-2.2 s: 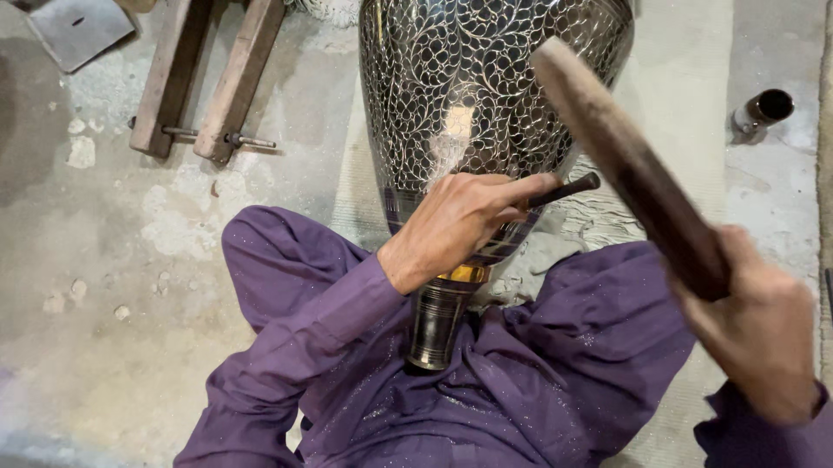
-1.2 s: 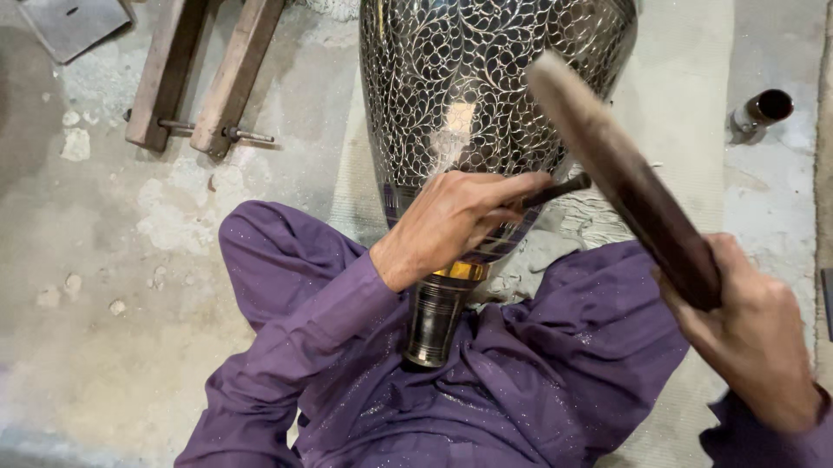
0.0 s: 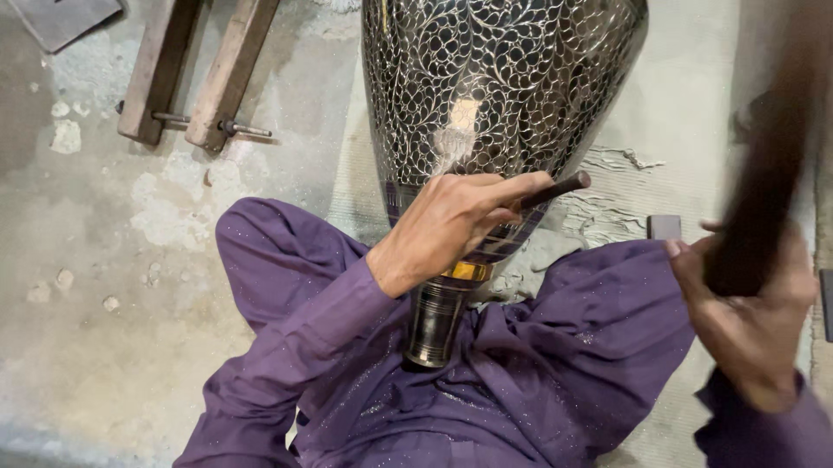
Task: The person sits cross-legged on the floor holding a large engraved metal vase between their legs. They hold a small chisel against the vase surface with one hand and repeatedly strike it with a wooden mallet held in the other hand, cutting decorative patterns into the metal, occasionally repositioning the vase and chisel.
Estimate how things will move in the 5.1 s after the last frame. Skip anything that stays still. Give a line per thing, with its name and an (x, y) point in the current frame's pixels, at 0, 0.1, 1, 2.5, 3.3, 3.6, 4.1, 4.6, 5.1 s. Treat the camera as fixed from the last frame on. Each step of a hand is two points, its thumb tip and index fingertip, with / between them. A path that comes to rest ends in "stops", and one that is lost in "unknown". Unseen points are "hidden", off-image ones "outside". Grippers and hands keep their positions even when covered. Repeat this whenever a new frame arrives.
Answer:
wooden mallet stick: (774, 149) (778, 194) (622, 189) (731, 140) (691, 187) (608, 169) (776, 133) (695, 160) (671, 135)
right hand: (675, 255)/(712, 235) (676, 254)/(707, 245) (663, 271)/(704, 231) (704, 267)/(752, 200) (692, 250)/(726, 198) (685, 262)/(708, 190) (687, 261)/(763, 203) (702, 246)/(726, 194) (680, 221)/(716, 156)

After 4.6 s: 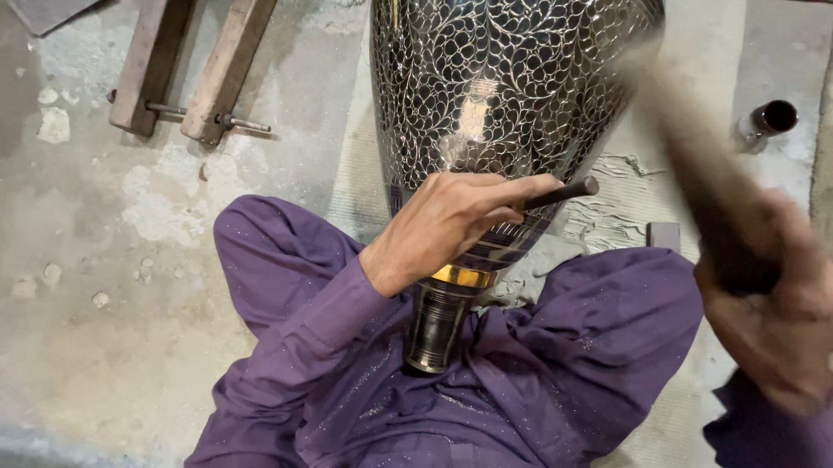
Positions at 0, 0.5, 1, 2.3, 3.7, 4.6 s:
wooden mallet stick: (700, 172) (680, 148) (624, 177) (783, 151) (712, 141) (771, 154)
small dark metal chisel: (554, 196) (542, 195) (537, 197) (546, 189) (550, 186) (537, 186)
left hand: (514, 216)/(556, 176) (509, 218)/(544, 174) (506, 220)/(536, 176) (510, 209)/(543, 165) (517, 210)/(553, 170) (507, 210)/(534, 168)
right hand: (704, 257)/(730, 208) (685, 233)/(725, 171) (700, 251)/(725, 183) (715, 228)/(730, 196) (730, 240)/(794, 174) (741, 219)/(759, 169)

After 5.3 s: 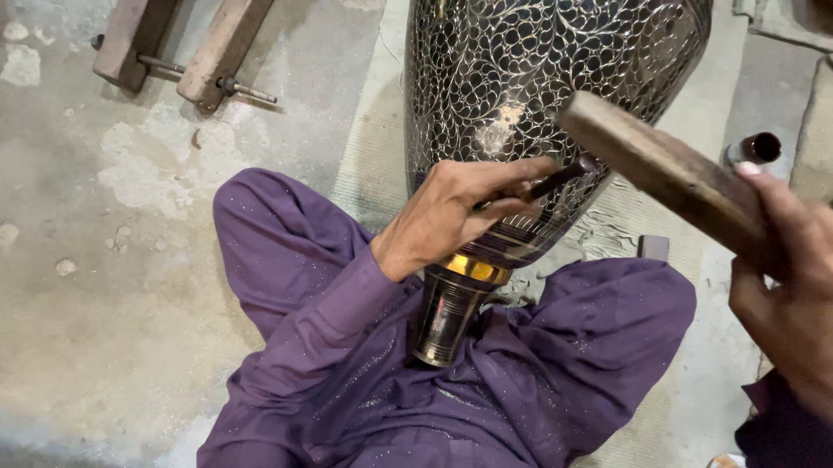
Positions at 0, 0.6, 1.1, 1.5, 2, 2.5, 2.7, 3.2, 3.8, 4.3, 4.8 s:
wooden mallet stick: (674, 179) (703, 168) (658, 158) (738, 183) (739, 194) (827, 226) (690, 157) (642, 148) (790, 138) (700, 123) (740, 126)
small dark metal chisel: (552, 182) (567, 188) (557, 183) (552, 183) (548, 183) (562, 186) (557, 184) (541, 181) (535, 184) (536, 171) (539, 179)
left hand: (530, 211)/(557, 167) (533, 209)/(569, 174) (523, 209)/(555, 166) (524, 209)/(550, 168) (523, 212)/(547, 164) (526, 206)/(565, 169) (523, 205)/(559, 166) (515, 207)/(540, 162) (512, 209)/(533, 164) (513, 198)/(536, 152) (507, 202)/(538, 163)
right hand: (745, 253)/(755, 186) (744, 251)/(772, 182) (742, 226)/(740, 174) (739, 217)/(728, 136) (732, 238)/(735, 189) (772, 227)/(768, 239) (761, 231)/(769, 200) (746, 216)/(742, 144) (737, 221)/(733, 152) (739, 217)/(768, 150) (740, 217)/(748, 147)

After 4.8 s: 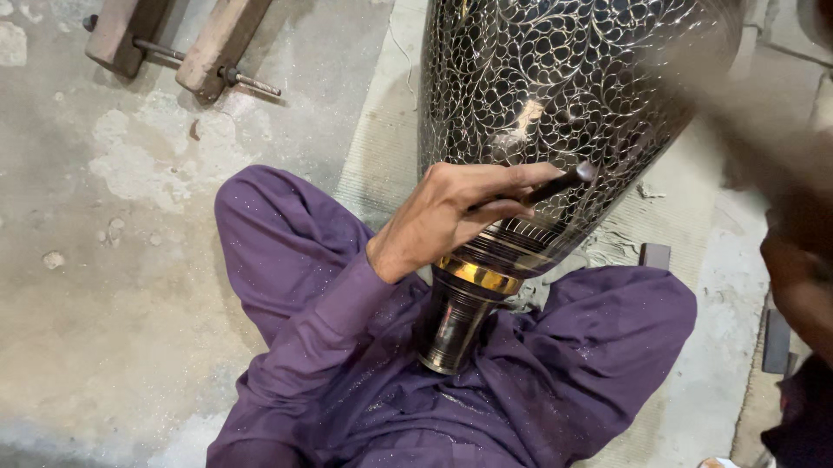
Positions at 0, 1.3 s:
wooden mallet stick: (755, 143) (668, 155)
small dark metal chisel: (553, 189) (535, 171)
left hand: (519, 209)/(553, 172) (512, 200)/(533, 156)
right hand: (749, 233)/(761, 165) (776, 220)/(759, 143)

